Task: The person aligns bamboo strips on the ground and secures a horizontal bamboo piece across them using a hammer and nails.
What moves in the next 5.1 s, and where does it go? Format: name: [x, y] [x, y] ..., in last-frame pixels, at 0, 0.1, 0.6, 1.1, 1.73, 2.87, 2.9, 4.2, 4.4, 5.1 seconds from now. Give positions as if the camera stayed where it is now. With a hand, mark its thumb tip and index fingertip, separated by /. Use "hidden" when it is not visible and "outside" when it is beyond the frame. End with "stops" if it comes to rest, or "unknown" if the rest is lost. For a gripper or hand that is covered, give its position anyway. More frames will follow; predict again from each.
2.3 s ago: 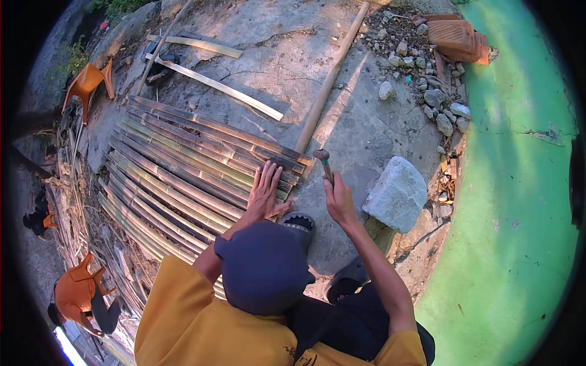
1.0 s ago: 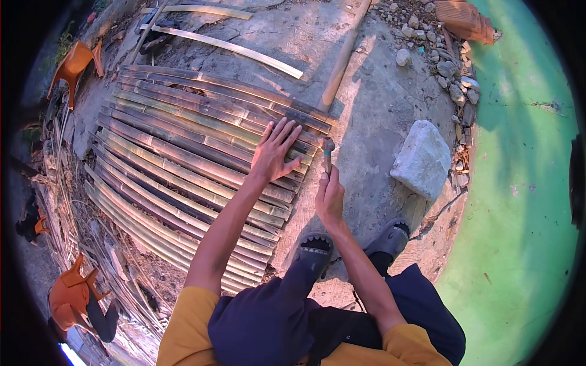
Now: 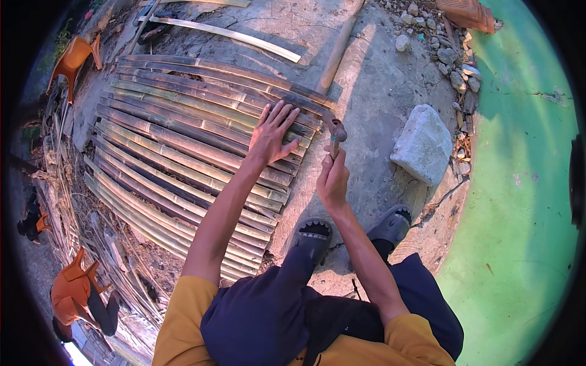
hammer with teal handle: [335, 146] [328, 142] [346, 138] [336, 138] [345, 135] [330, 136] [334, 134] [327, 129] [322, 128] [323, 138]
right hand: [326, 153]/[330, 144] [326, 152]/[329, 146] [340, 145]/[332, 144] [327, 144]/[327, 146] [334, 139]/[331, 142] [331, 140]/[335, 142] [329, 141]/[334, 142] [326, 138]/[331, 132] [323, 140]/[330, 141] [325, 143]/[331, 145]

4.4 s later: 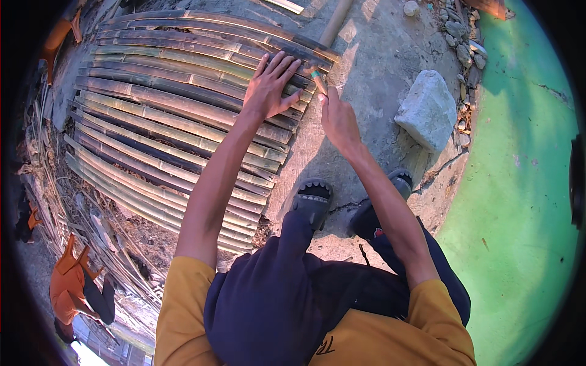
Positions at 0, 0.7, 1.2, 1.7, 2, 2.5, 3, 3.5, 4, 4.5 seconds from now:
hammer with teal handle: [320, 83] [320, 93] [338, 85] [339, 80] [341, 85] [338, 90] [329, 89] [340, 88] [332, 92] [388, 46]
right hand: [320, 96]/[327, 97] [322, 99]/[328, 101] [335, 96]/[339, 99] [329, 88]/[331, 92] [335, 93]/[336, 100] [334, 93]/[337, 97] [325, 92]/[330, 97] [334, 94]/[337, 97] [326, 96]/[330, 99] [385, 54]/[387, 62]

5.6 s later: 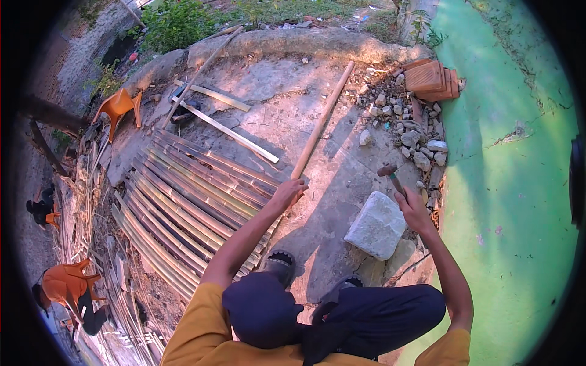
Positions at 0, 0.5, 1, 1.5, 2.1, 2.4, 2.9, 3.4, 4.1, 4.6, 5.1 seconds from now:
hammer with teal handle: [397, 185] [396, 210] [336, 213] [326, 221] stops
small metal nail: hidden hidden hidden [304, 216] [307, 208] [309, 208] [287, 201] [286, 202] stops
left hand: [302, 192]/[307, 187] [320, 199]/[319, 199] [317, 194]/[319, 190] [300, 211]/[301, 206] [288, 201]/[290, 195] [278, 202]/[282, 195] [280, 200]/[281, 196] [280, 201]/[281, 196] [287, 205]/[286, 197] [285, 207]/[283, 195] [287, 205]/[286, 199]
right hand: [397, 192]/[400, 197] [392, 213]/[396, 221] [335, 216]/[339, 215] [307, 216]/[311, 208] [308, 205]/[307, 204] [311, 205]/[310, 205] [290, 201]/[292, 198] stops

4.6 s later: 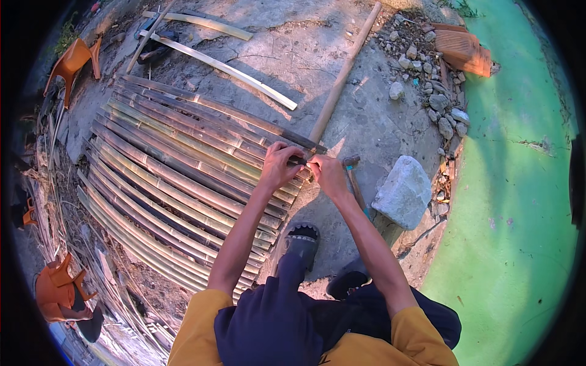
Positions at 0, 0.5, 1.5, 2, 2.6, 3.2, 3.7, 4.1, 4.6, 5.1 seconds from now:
hammer with teal handle: [356, 187] [356, 187] [360, 172] [318, 176] [316, 177] [335, 145] [336, 140] [336, 146] [333, 172] [318, 188]
round wooden pole: [345, 70] [345, 70] [345, 70] [345, 70] [345, 70] [345, 70] [358, 60] [355, 71] [355, 83] [355, 83]
left hand: [302, 166]/[301, 151] [303, 162]/[302, 156] [307, 161]/[305, 158] [304, 160]/[303, 157] [304, 161]/[301, 158] [305, 162]/[301, 159] [307, 165]/[302, 161] [306, 167]/[301, 164] [302, 176]/[300, 173] [301, 174]/[300, 172]
right hand: [310, 162]/[312, 160] [307, 161]/[307, 159] [355, 171]/[359, 167] [316, 178]/[321, 168] [316, 178]/[321, 171] [325, 141]/[337, 136] [317, 121]/[339, 122] [319, 127]/[339, 127] [328, 167]/[329, 164] [315, 190]/[318, 183]

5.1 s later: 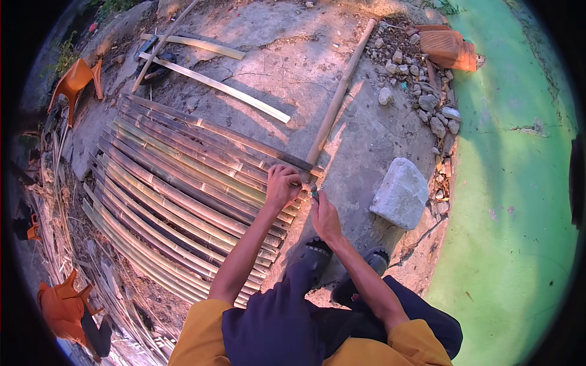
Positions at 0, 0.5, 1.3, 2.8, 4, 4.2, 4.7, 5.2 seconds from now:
hammer with teal handle: [316, 196] [314, 198] [317, 197] [332, 196] [321, 196] [320, 197] [331, 200] [324, 196]
left hand: [300, 184]/[299, 182] [300, 184]/[300, 179] [302, 184]/[300, 181] [305, 205]/[297, 169] [303, 212]/[291, 168] [307, 211]/[296, 167] unknown
right hand: [314, 198]/[317, 191] [313, 198]/[316, 191] [314, 203]/[318, 192] [330, 200]/[331, 191] [320, 200]/[322, 192] [319, 201]/[320, 194] [327, 203]/[326, 198] [321, 199]/[323, 196]

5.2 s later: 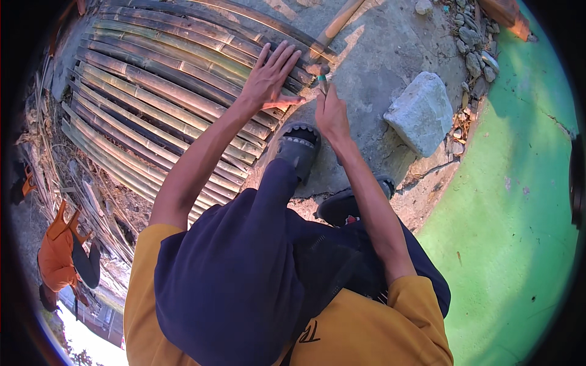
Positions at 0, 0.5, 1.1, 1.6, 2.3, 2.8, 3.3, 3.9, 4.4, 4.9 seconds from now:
hammer with teal handle: [323, 86] [324, 81] [318, 79] [331, 69] [337, 82] [328, 81] [322, 79] [333, 79] [323, 77] [319, 83]
right hand: [319, 88]/[323, 86] [318, 84]/[324, 82] [313, 83]/[321, 84] [325, 73]/[327, 77] [322, 84]/[325, 85] [320, 85]/[326, 88] [317, 81]/[324, 84] [329, 81]/[336, 81] [315, 83]/[321, 86] [316, 85]/[322, 83]

